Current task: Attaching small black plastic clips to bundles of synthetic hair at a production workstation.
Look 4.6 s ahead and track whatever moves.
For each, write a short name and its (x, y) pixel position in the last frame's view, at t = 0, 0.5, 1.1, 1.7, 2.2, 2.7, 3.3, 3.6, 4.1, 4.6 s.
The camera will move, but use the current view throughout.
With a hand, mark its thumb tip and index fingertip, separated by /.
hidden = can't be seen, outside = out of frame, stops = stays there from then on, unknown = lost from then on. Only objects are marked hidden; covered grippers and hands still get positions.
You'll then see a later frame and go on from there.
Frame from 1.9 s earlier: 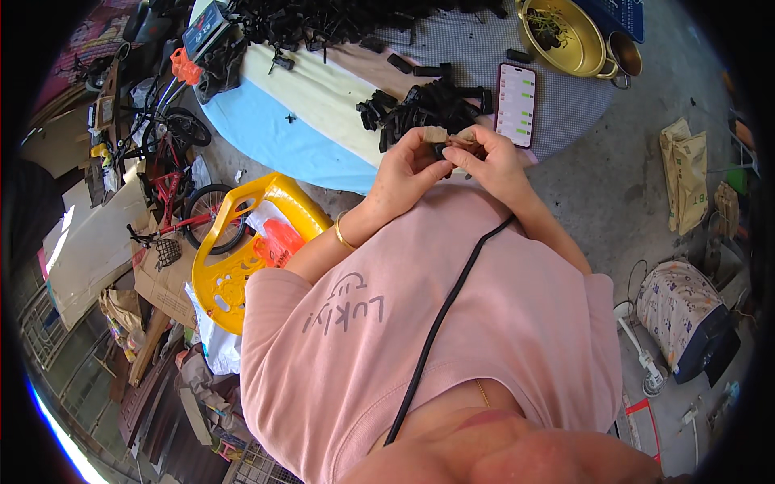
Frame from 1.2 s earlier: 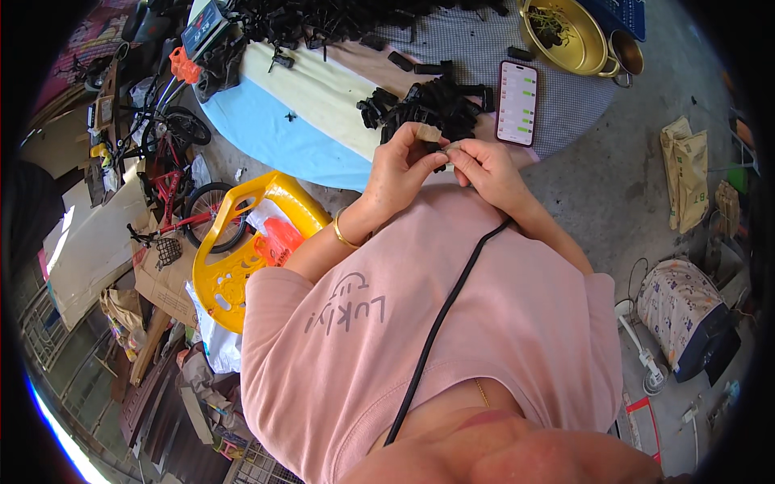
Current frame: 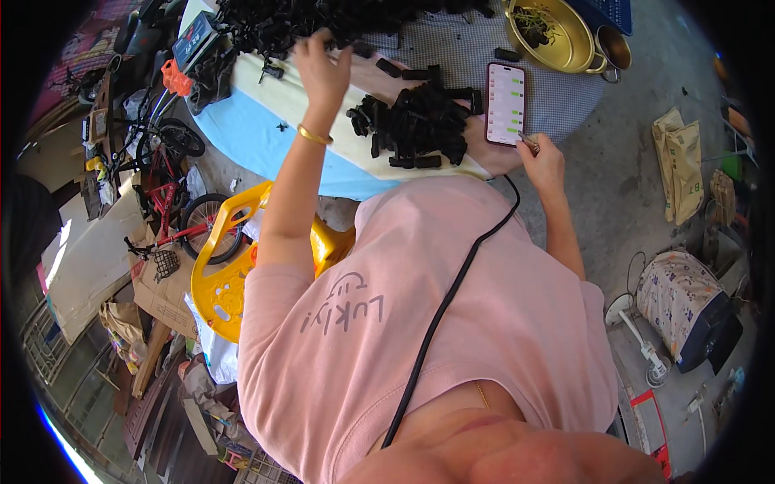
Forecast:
small metal clipper tool: (528, 142) (525, 142) (527, 142) (523, 139) (524, 140) (518, 138) (509, 140) (477, 147) (456, 169) (451, 164)
bunch of black plastic clips: (333, 29) (334, 33) (339, 70) (348, 70) stops
black plastic clip: hidden hidden hidden hidden (343, 88) (330, 90) (423, 129) (448, 151) (444, 175) (444, 157)
left hand: (351, 52)/(325, 31) (357, 45)/(327, 22) (359, 100)/(333, 70) (344, 98)/(328, 87) (354, 92)/(342, 91) (330, 88)/(335, 88) (392, 126)/(402, 133) (426, 154)/(437, 147) (441, 183)/(442, 170) (442, 167)/(442, 146)
right hand: (520, 144)/(531, 145) (515, 142)/(528, 141) (516, 143)/(527, 140) (512, 142)/(525, 138) (513, 142)/(525, 139) (507, 142)/(520, 137) (494, 146)/(500, 135) (461, 158)/(456, 135) (458, 178)/(450, 156) (462, 166)/(457, 170)

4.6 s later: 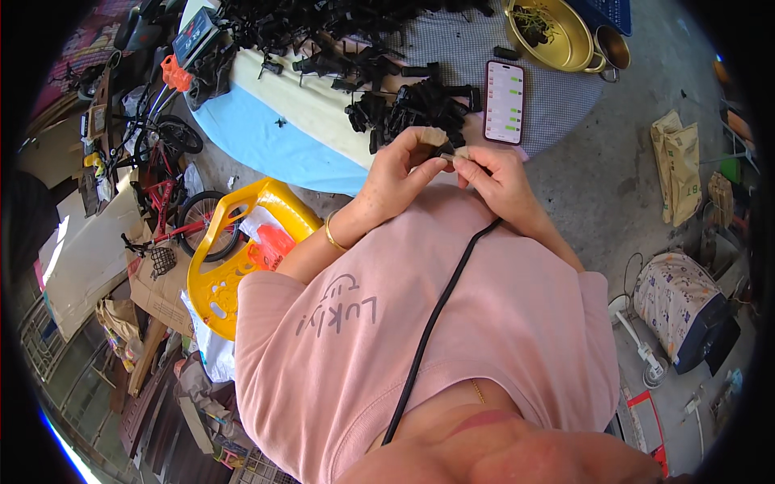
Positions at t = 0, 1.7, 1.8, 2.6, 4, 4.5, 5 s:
small metal clipper tool: (449, 157) (460, 154) (459, 151) (445, 158) (453, 127) (450, 126) (445, 146)
black plastic clip: (442, 151) (441, 161) (441, 160) (426, 160) (422, 107) (434, 130) (434, 138)
left hand: (440, 161)/(440, 140) (446, 177)/(447, 142) (444, 176)/(444, 143) (434, 166)/(433, 151) (430, 118)/(422, 94) (442, 145)/(440, 119) (438, 152)/(437, 126)
right hand: (460, 159)/(455, 164) (450, 162)/(451, 159) (450, 161)/(449, 160) (446, 166)/(441, 175) (440, 141)/(446, 123) (455, 133)/(449, 135) (453, 147)/(448, 155)

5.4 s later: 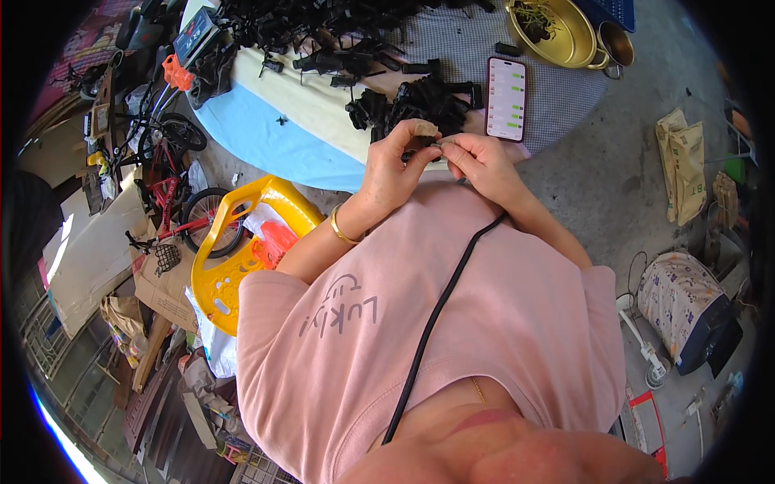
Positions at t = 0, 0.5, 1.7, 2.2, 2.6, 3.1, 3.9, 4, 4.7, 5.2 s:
small metal clipper tool: (440, 144) (471, 145) (447, 162) (511, 130) (525, 121) (526, 120) (448, 145) (448, 146) (445, 150) (446, 153)
black plastic clip: (423, 143) (452, 158) (430, 157) (414, 137) (397, 139) (396, 141) (420, 157) (420, 157) (416, 155) (409, 146)
left hand: (430, 149)/(429, 130) (434, 187)/(437, 132) (437, 167)/(432, 150) (427, 144)/(425, 126) (409, 136)/(410, 118) (407, 138)/(409, 123) (433, 160)/(435, 150) (432, 160)/(434, 150) (429, 163)/(427, 145) (420, 155)/(411, 128)
right hand: (444, 147)/(438, 155) (456, 159)/(454, 144) (448, 166)/(447, 172) (491, 137)/(496, 131) (505, 126)/(526, 114) (507, 126)/(529, 114) (444, 159)/(449, 147) (444, 161)/(448, 148) stops

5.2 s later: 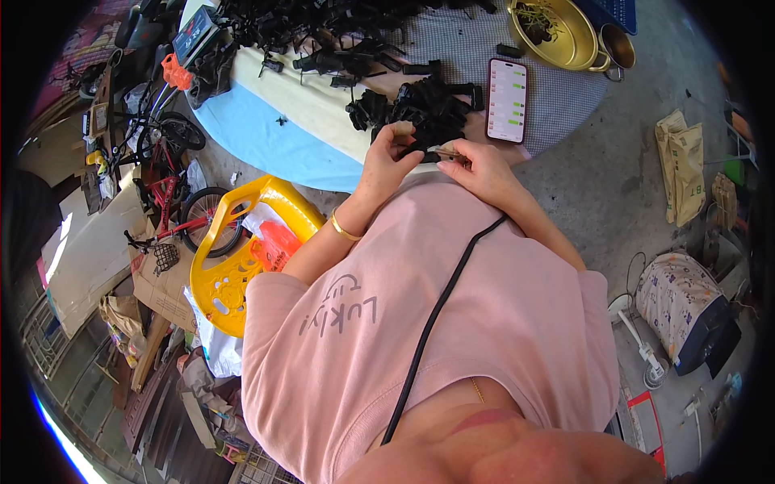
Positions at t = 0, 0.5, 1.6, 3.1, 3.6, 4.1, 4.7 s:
small metal clipper tool: (447, 154) (447, 154) (453, 155) (458, 140) (442, 145) (440, 154) (467, 143)
black plastic clip: (409, 146) (367, 128) hidden hidden hidden hidden hidden
black plastic clip: hidden hidden (354, 77) (433, 151) (430, 151) (417, 155) (413, 127)
left hand: (421, 156)/(412, 128) (383, 132)/(372, 111) (359, 88)/(348, 75) (419, 152)/(421, 145) (427, 150)/(427, 136) (429, 160)/(424, 146) (402, 119)/(411, 103)
right hand: (444, 168)/(448, 155) (445, 167)/(448, 155) (451, 167)/(455, 156) (446, 151)/(435, 131) (452, 146)/(446, 148) (443, 157)/(443, 166) (449, 159)/(455, 146)

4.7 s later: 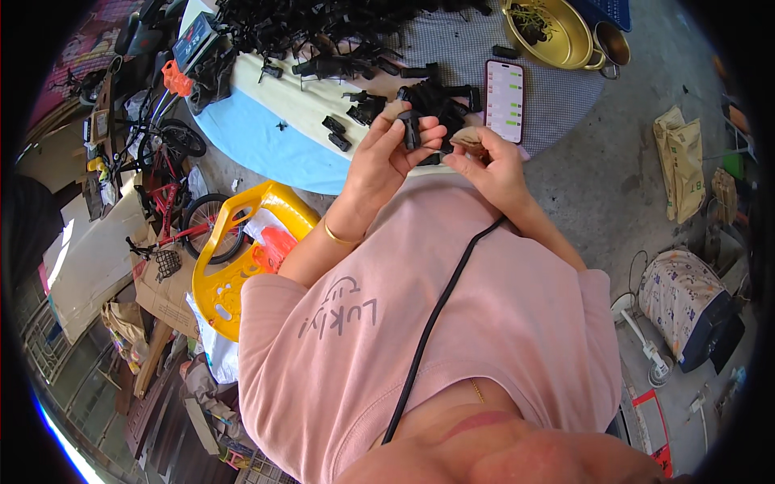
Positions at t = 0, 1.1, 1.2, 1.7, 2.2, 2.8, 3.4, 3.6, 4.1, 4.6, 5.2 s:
small metal clipper tool: (465, 144) (440, 157) (439, 157) (440, 154) (540, 129) (533, 124) stops
black plastic clip: (411, 129) (429, 154) (428, 153) (421, 153) (341, 119) (358, 124) (365, 129) (367, 129) (388, 130) (404, 129) hidden
left hand: (400, 121)/(409, 105) (437, 165)/(433, 139) (437, 165)/(432, 141) (428, 159)/(428, 139) (350, 123)/(339, 94) (366, 128)/(352, 103) (374, 131)/(362, 107) (376, 131)/(363, 107) (394, 136)/(393, 109) (406, 138)/(406, 109) (411, 132)/(412, 111)
right hand: (448, 160)/(453, 147) (448, 157)/(443, 168) (446, 159)/(441, 169) (450, 160)/(449, 169) (528, 132)/(539, 127) (506, 137)/(537, 115) stops

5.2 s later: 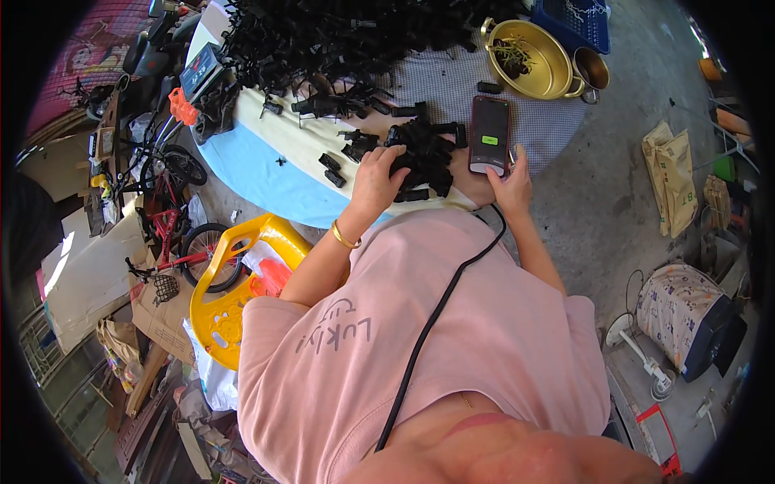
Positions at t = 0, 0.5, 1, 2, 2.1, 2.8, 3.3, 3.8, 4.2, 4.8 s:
small metal clipper tool: (512, 157) (512, 158) (512, 159) (512, 159) (512, 159) (511, 159) (511, 159) (512, 159) (520, 158) (427, 191)
black plastic clip: hidden hidden hidden (426, 214) (426, 214) (429, 224) (428, 200) (433, 182) (433, 181) (419, 176)
left hand: (401, 168)/(402, 149) (373, 94)/(371, 77) (375, 91)/(376, 86) (414, 231)/(434, 209) (412, 236)/(433, 217) (429, 233)/(435, 212) (421, 204)/(431, 190) (424, 186)/(432, 174) (421, 186)/(425, 175) (414, 187)/(413, 166)

